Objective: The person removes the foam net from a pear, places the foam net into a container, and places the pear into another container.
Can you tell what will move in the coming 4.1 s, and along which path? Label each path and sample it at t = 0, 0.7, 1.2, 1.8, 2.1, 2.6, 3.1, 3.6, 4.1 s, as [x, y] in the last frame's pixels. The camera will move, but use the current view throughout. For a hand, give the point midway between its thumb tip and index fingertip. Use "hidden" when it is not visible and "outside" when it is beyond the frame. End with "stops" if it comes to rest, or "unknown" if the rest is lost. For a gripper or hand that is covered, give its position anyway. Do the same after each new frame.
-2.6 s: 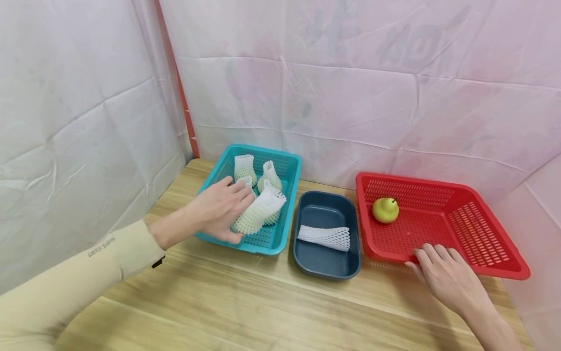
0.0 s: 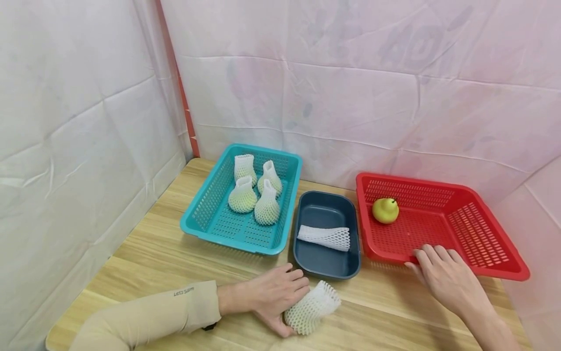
left hand: [305, 319] [304, 317] [306, 318] [299, 313] [292, 295] [266, 257] [249, 249] stops

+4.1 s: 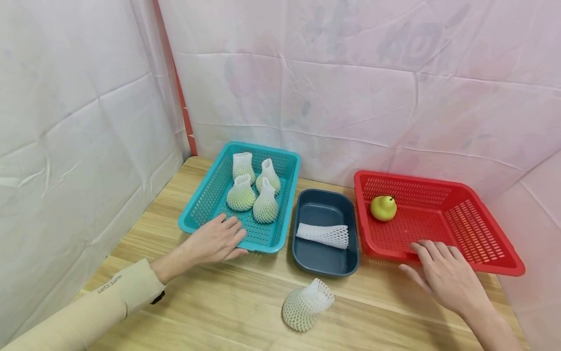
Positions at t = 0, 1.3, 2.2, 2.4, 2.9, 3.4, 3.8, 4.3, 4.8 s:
right hand: [419, 260] [335, 295] [311, 310] [309, 316] [309, 319] [311, 319] [312, 318] [315, 316] [325, 306]

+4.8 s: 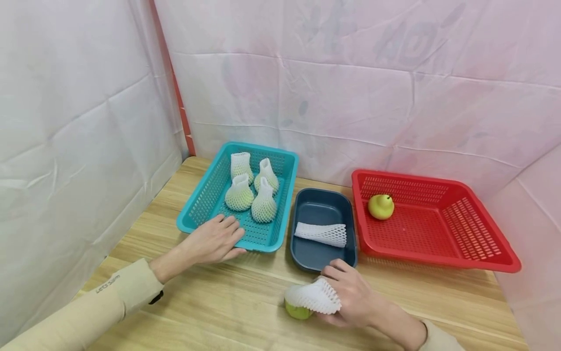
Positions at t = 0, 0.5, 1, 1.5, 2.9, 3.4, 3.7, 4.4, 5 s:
white foam net: [313, 296] [318, 277] [323, 250] [319, 243] stops
right hand: [323, 305] [332, 272] [343, 250] [341, 246] [333, 253] [333, 279] [326, 294] [313, 302] [304, 309]

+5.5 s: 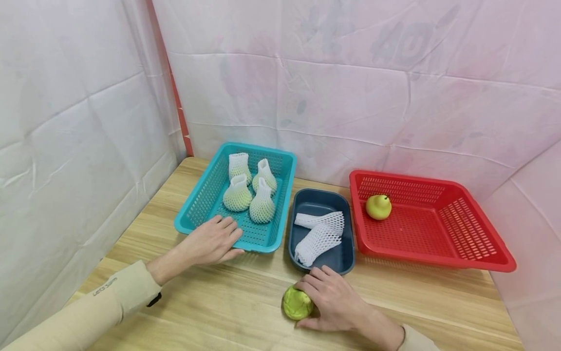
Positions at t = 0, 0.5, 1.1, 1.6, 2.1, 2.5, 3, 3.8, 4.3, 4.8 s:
green ridged pear: [298, 302] [301, 303] [320, 287] [345, 262] [370, 231] [388, 217] [388, 228] [379, 233] stops
right hand: [304, 312] [306, 309] [326, 292] [353, 263] [382, 234] [400, 221] [400, 234] [393, 236] [391, 236] [387, 223]

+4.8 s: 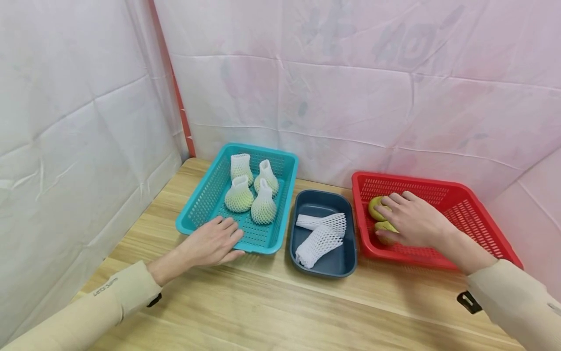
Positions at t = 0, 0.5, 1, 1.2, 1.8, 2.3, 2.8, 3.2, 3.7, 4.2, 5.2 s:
right hand: [389, 225] [397, 226] [412, 245] [413, 252] [414, 262] stops

